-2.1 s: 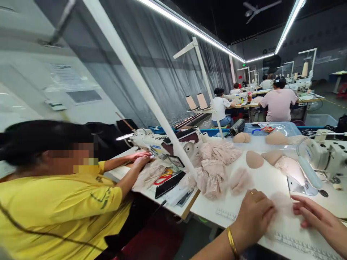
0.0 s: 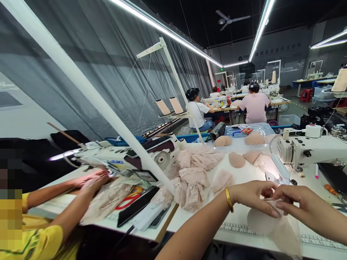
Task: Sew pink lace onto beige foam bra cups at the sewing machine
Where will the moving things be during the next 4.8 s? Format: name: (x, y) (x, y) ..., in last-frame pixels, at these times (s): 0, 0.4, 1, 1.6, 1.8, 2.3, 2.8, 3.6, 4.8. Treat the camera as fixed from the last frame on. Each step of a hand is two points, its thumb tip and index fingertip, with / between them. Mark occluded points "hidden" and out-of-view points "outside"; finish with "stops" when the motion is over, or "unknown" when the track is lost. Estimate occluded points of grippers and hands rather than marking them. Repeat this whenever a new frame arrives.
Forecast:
pink lace piece: (283, 230) (266, 178) (261, 191) (268, 191) (269, 190) (274, 187) (277, 189) (273, 186) (278, 211)
beige foam bra cup: (262, 219) (264, 179) (271, 192) (276, 192) (276, 192) (277, 188) (278, 189) (275, 188) (279, 211)
left hand: (281, 227)/(281, 201) (254, 184)/(250, 186) (271, 193)/(267, 195) (276, 194)/(272, 196) (277, 195)/(272, 196) (279, 193)/(272, 193) (278, 187)/(275, 186) (273, 196)/(278, 191) (267, 196)/(271, 192)
right hand: (275, 201)/(275, 208) (287, 188)/(276, 187) (290, 192)/(277, 191) (293, 192)/(288, 200) (293, 193)/(287, 199) (289, 190)/(284, 195) (290, 187)/(286, 191) (280, 185)/(277, 185) (291, 205)/(287, 190)

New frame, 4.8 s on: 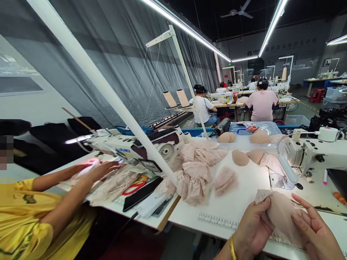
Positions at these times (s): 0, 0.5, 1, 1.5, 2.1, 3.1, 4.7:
pink lace piece: (281, 215) (280, 212) (282, 212) (291, 213) (287, 206) (287, 206) (288, 189)
beige foam bra cup: (282, 215) (281, 212) (283, 212) (291, 215) (285, 196) (284, 195) (288, 189)
left hand: (270, 199)/(275, 195) (267, 187)/(269, 192) (271, 189)/(275, 192) (291, 233)/(289, 224) (280, 213)/(275, 210) (277, 203)/(273, 202) unknown

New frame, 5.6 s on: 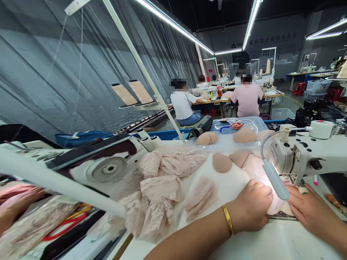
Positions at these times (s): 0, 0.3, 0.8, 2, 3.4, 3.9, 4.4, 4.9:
pink lace piece: (275, 197) (276, 199) (278, 198) (281, 200) (280, 200) (266, 179) (266, 179) (271, 190)
beige foam bra cup: (275, 197) (276, 199) (278, 198) (281, 200) (280, 200) (266, 179) (266, 179) (271, 190)
lace-covered bra cup: (252, 164) (252, 164) (252, 164) (252, 164) (252, 164) (253, 156) (242, 150) (241, 190)
left hand: (267, 213)/(266, 206) (263, 202)/(265, 201) (263, 198)/(265, 204) (264, 197)/(266, 200) (267, 201)/(266, 206) (263, 169)/(263, 170) (237, 144)/(238, 148) (265, 205)/(267, 205)
right hand: (292, 200)/(278, 194) (291, 202)/(277, 197) (292, 196)/(278, 188) (296, 192)/(288, 187) (288, 205)/(280, 206) (286, 200)/(284, 206) (287, 200)/(288, 209) (287, 200)/(286, 208)

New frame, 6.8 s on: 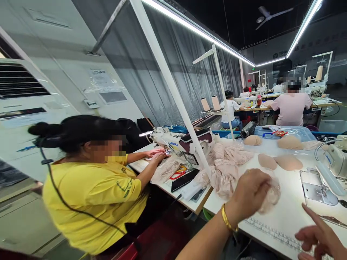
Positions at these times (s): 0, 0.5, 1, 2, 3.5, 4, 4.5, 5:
pink lace piece: (269, 194) (284, 215) (258, 186) (293, 219) (308, 216) (297, 224) (295, 213) (296, 219)
black thread snips: hidden outside outside (320, 220) hidden outside outside hidden
left hand: (269, 188)/(272, 190) (271, 187)/(268, 185) (259, 165)/(255, 165) (314, 222)/(310, 206) (262, 171)/(268, 166) (293, 204)/(289, 197) (301, 196)/(282, 191) (280, 170)/(277, 165)

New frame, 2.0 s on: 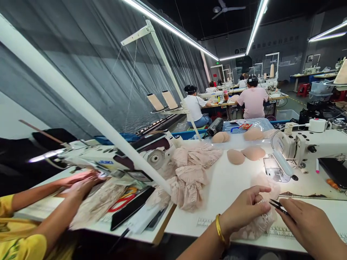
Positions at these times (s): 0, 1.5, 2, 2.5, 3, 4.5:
pink lace piece: (260, 211) (272, 202) (264, 212) (262, 204) (263, 208) (287, 224)
beige foam bra cup: (235, 157) (235, 157) (235, 157) (235, 157) (234, 155) (261, 216)
black thread snips: (279, 207) hidden (336, 208) (336, 208) hidden hidden
left hand: (275, 209)/(272, 193) (228, 173)/(233, 166) (259, 195)/(256, 190) (264, 188)/(248, 187) (247, 165)/(244, 160) (273, 214)/(267, 192)
right hand: (281, 208)/(278, 205) (308, 207)/(303, 196) (282, 201)/(278, 200) (272, 193)/(274, 197) (277, 179)/(275, 182) (274, 193)/(265, 190)

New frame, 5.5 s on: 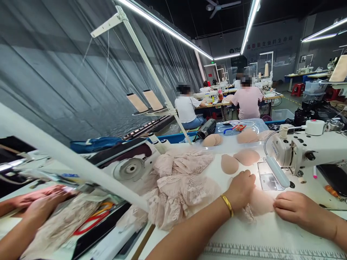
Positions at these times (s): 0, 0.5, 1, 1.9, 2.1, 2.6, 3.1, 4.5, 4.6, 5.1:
pink lace piece: (254, 204) (260, 194) (260, 196) (270, 194) (271, 194) (271, 192) (255, 191) (272, 237) (273, 236) (268, 221)
beige foam bra cup: (262, 202) (273, 196) (277, 198) (276, 193) (277, 192) (277, 193) (264, 197) (278, 239) (278, 238) (273, 229)
left hand: (251, 183)/(253, 184) (269, 201)/(265, 204) (273, 203)/(270, 204) (272, 191)/(269, 194) (272, 190)/(269, 194) (272, 187)/(269, 189) (278, 231)/(277, 215) (266, 225)/(269, 214) (267, 221)/(273, 214) (266, 217)/(269, 207)
right hand: (280, 211)/(275, 218) (289, 200)/(276, 202) (292, 205)/(286, 216) (288, 194)/(285, 201) (289, 193)/(287, 200) (289, 191)/(289, 199) (274, 192)/(271, 184) (288, 234)/(289, 201) (287, 235)/(290, 201) (287, 241)/(286, 201)

